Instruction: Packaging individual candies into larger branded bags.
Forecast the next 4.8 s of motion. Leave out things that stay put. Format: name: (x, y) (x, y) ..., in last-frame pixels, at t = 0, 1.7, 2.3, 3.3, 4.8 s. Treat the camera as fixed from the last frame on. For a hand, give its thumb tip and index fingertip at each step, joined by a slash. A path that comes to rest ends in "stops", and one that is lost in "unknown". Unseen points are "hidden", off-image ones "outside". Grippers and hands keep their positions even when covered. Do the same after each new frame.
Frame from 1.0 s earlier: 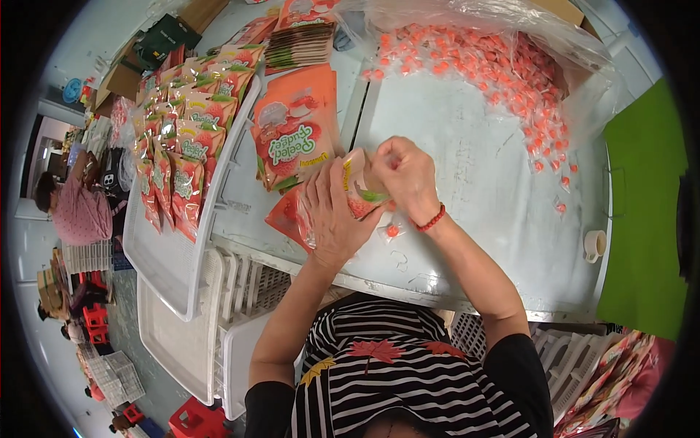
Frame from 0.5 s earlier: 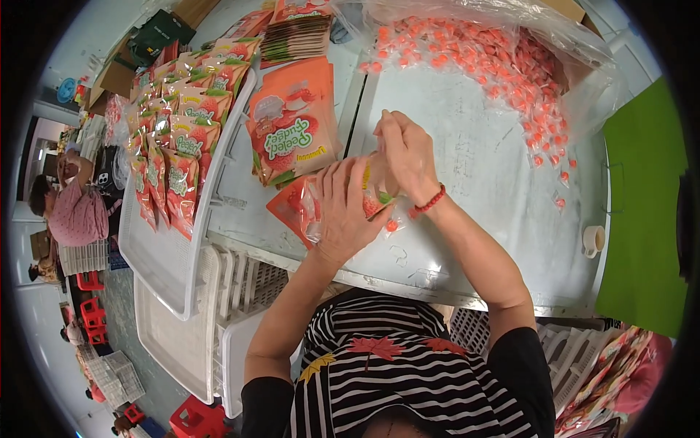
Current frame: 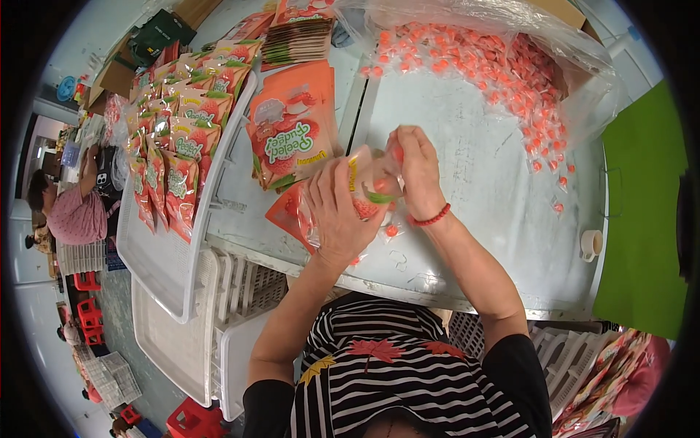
orange Peeled Fudge pouch: (334, 197) (326, 194) (319, 197) (251, 203) (332, 191)
small bunch of wrapped red candies: hidden (386, 174) hidden (357, 185) hidden
left hand: (383, 201)/(348, 160) (372, 200)/(318, 160) (374, 196)/(335, 157) (292, 205)/(208, 192) (375, 215)/(300, 153)
right hand: (403, 132)/(388, 141) (404, 154)/(408, 157) (364, 148)/(371, 153) (363, 186)/(374, 151) (339, 203)/(342, 186)

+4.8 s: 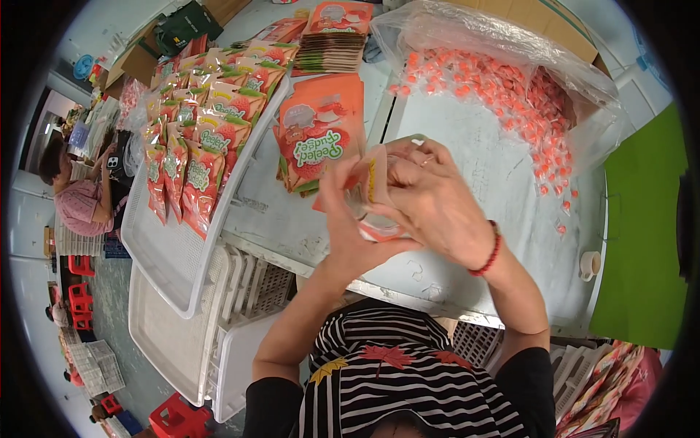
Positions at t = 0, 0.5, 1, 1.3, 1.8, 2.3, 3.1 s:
orange Peeled Fudge pouch: (370, 197) (377, 231) (373, 234) (389, 242) (384, 234) (366, 234) (310, 246)
left hand: (405, 223)/(341, 158) (352, 191)/(365, 203) (327, 194)/(350, 204) (376, 224)/(382, 214) (358, 219)/(368, 210) (340, 218)/(352, 213) (279, 221)/(288, 216)
right hand: (377, 209)/(381, 193) (395, 247)/(409, 227) (418, 233)/(431, 215) (413, 226)/(425, 204) (426, 226)/(434, 213) (399, 240)/(417, 226) (347, 242)/(358, 228)

